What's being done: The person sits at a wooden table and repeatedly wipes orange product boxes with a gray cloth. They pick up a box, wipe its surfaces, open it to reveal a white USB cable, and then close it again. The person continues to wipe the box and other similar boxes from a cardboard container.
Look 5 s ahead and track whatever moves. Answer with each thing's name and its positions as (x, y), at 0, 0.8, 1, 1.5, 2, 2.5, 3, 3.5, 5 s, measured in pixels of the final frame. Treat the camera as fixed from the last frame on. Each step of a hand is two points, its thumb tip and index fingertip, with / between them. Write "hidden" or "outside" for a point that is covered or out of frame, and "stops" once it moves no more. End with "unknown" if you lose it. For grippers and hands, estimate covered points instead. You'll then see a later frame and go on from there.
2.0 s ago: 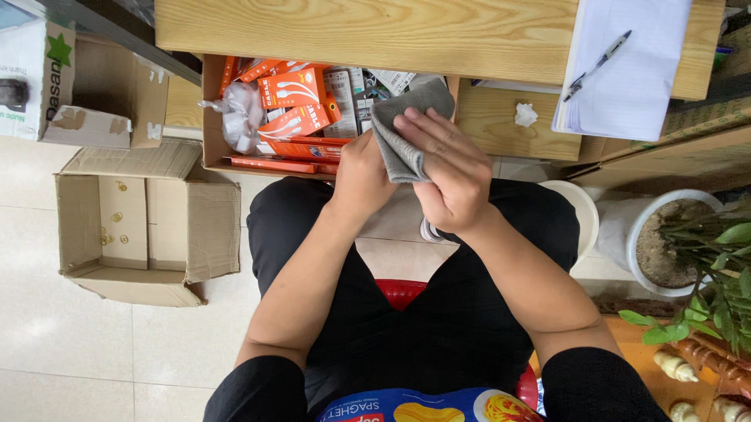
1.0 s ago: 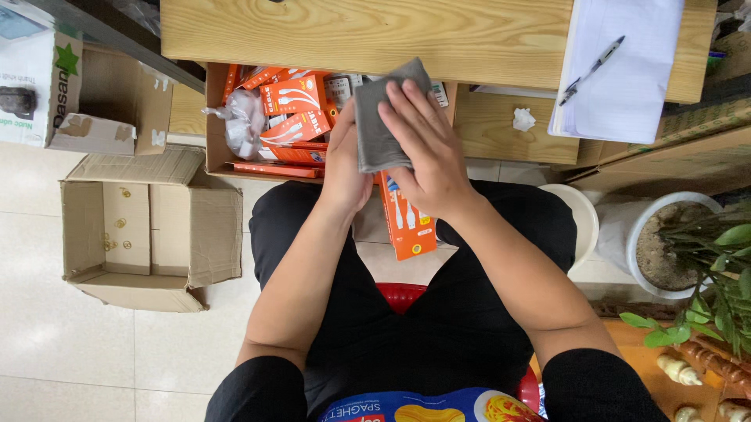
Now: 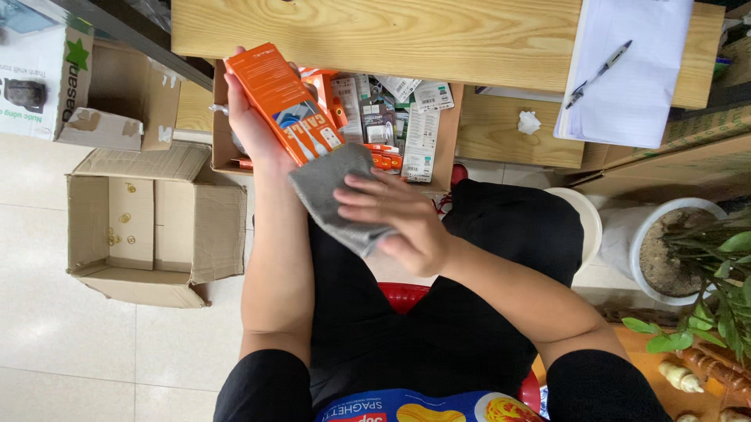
orange cable box: (293, 120) (380, 176) (334, 137) (284, 119) (407, 188) (289, 123) (365, 152) (387, 185) (342, 149)
gray cloth: (343, 197) (379, 131) (342, 172) (378, 197) (404, 118) (354, 191) (463, 119) (398, 148) (375, 227)
left hand: (229, 77)/(248, 54) (354, 99)/(375, 84) (284, 78)/(306, 66) (216, 82)/(230, 68) (397, 117)/(404, 92) (227, 77)/(243, 72) (334, 80)/(330, 86) (359, 104)/(368, 109) (315, 84)/(320, 84)
right hand: (376, 242)/(341, 221) (367, 194)/(356, 135) (354, 225)/(323, 188) (402, 214)/(359, 178) (409, 165)/(393, 115) (384, 236)/(340, 214) (512, 116)/(483, 89) (411, 199)/(385, 150) (410, 280)/(365, 238)

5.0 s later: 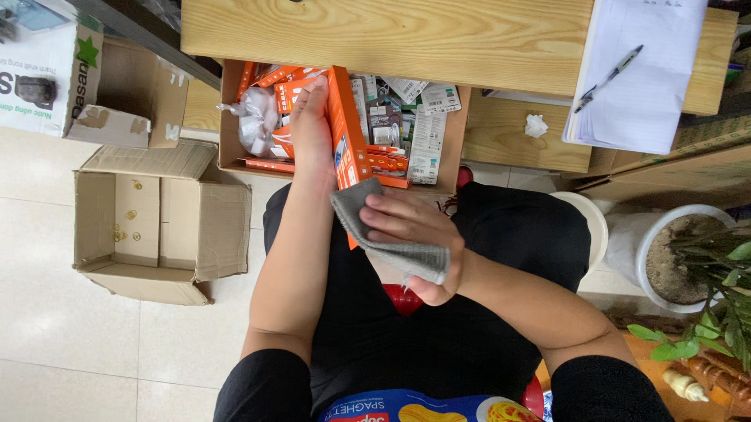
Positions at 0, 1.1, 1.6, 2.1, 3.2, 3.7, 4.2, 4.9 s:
orange cable box: (349, 152) (353, 151) (360, 149) (418, 178) (418, 173) (334, 130) (345, 132) (373, 160)
gray cloth: (381, 231) (411, 174) (411, 168) (430, 116) (436, 116) (358, 197) (470, 138) (396, 202)
left hand: (323, 87)/(328, 87) (291, 85)/(300, 92) (336, 93)/(342, 84) (415, 132)/(429, 112) (408, 124)/(427, 102) (281, 88)/(335, 71) (311, 84)/(341, 85) (350, 108)/(363, 95)
right hand: (415, 285)/(371, 241) (414, 159)/(409, 181) (424, 166)/(421, 188) (405, 161)/(410, 108) (436, 172)/(416, 117) (363, 258)/(338, 232) (543, 130)/(500, 99) (417, 275)/(370, 219)

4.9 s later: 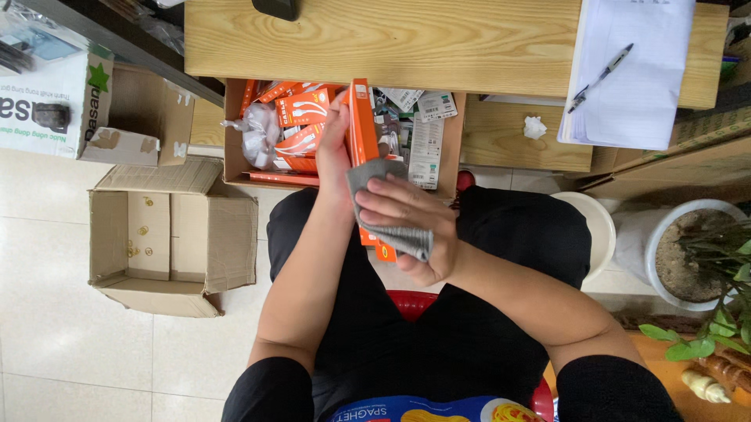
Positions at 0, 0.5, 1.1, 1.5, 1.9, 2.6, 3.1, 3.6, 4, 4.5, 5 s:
orange cable box: (368, 166) (360, 156) (398, 177) (329, 142) (309, 124) (459, 120) (355, 70) (451, 105) (477, 137) (371, 62) (455, 108)
gray cloth: (387, 206) (436, 188) (425, 148) (394, 190) (422, 171) (516, 83) (380, 165) (461, 121) (512, 93) (398, 148) (469, 114)
left hand: (344, 118)/(356, 105) (323, 98)/(335, 91) (367, 125)/(365, 110) (277, 99)/(273, 88) (240, 101)/(240, 103) (429, 198)/(451, 139) (339, 117)/(379, 95) (441, 166)/(453, 121) (462, 197)/(473, 147) (374, 119)/(372, 83) (447, 177)/(454, 134)
right hand: (409, 276)/(363, 223) (490, 190)/(432, 172) (424, 186)/(409, 139) (395, 202)/(370, 177) (454, 151)/(429, 166) (551, 77)/(523, 57) (362, 224)/(356, 166) (455, 157)/(459, 92) (518, 112)/(528, 47) (400, 213)/(378, 156) (462, 147)/(469, 85)

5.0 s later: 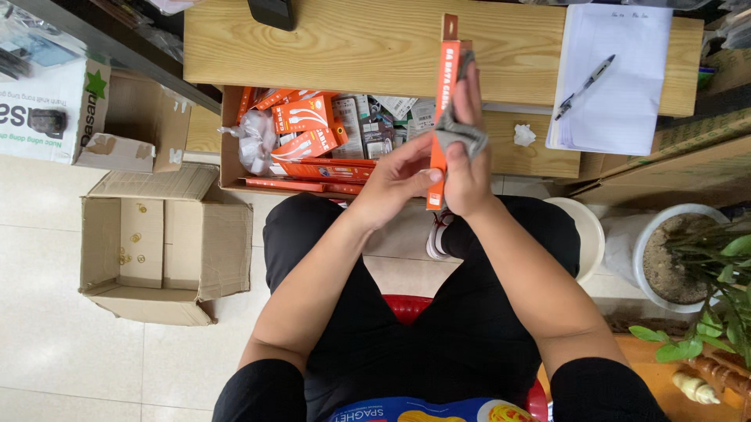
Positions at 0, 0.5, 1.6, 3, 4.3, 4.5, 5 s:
orange cable box: (447, 113) (450, 126) (436, 123) (411, 110) (436, 153) stops
gray cloth: (461, 117) (488, 136) (493, 129) (494, 126) (497, 123) (509, 122) (516, 121)
left hand: (440, 179)/(447, 138) (436, 189)/(435, 120) (416, 162)/(420, 115) (398, 147)/(395, 102) (432, 176)/(443, 144) stops
right hand: (455, 149)/(460, 91) (498, 163)/(491, 101) (528, 126)/(511, 71) (538, 112)/(488, 79) (544, 178)/(479, 113) (547, 142)/(495, 102) (538, 107)/(488, 105)

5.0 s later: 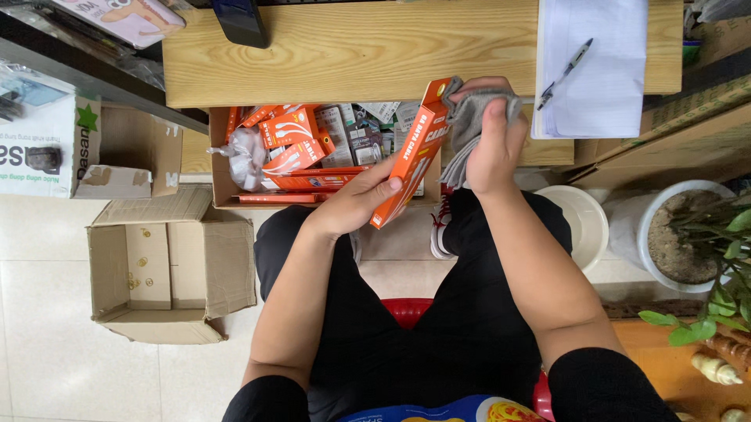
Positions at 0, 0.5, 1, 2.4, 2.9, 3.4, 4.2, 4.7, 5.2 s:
orange cable box: (413, 155) (415, 166) (405, 146) (313, 99) (315, 101) (300, 93) (317, 126) (325, 129) (307, 127)
gray cloth: (474, 123) (471, 111) (491, 114) (470, 65) (465, 70) stops
left hand: (405, 182)/(420, 149) (393, 179)/(418, 173) (366, 171)/(410, 174) (321, 133)/(340, 109) (305, 127)/(336, 105) (315, 127)/(304, 106) (334, 137)/(350, 115) (321, 144)/(352, 117) (313, 146)/(333, 107)
right hand: (500, 105)/(455, 107) (508, 133)/(441, 99) (549, 92)/(478, 78) (502, 69)/(501, 67) (504, 75)/(561, 61) (363, 162)/(365, 152) (374, 158)/(382, 161) (365, 180)/(369, 183) (353, 205)/(355, 179)

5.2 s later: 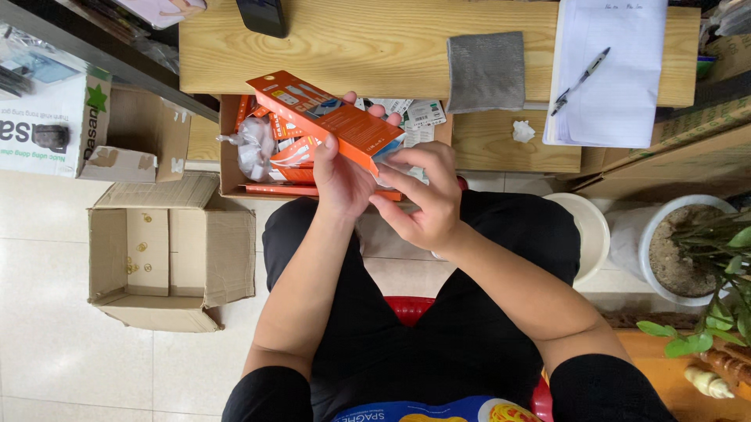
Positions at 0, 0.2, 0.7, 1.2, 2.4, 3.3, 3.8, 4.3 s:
orange cable box: (329, 118) (300, 114) (320, 119) (348, 123) (340, 113) (312, 100) (304, 106) (315, 113)
left hand: (331, 138)/(352, 101) (324, 143)/(331, 93) (317, 148)/(350, 93) (332, 143)/(376, 107) (323, 135)/(365, 100) (376, 142)/(305, 98) (374, 144)/(294, 104) (389, 167)/(302, 115)
right hand: (372, 198)/(376, 172) (387, 185)/(377, 173) (378, 200)/(382, 161) (406, 163)/(406, 163) (395, 169)/(393, 167) (388, 169)/(373, 145) (389, 171)/(375, 154) (376, 166)/(373, 161)

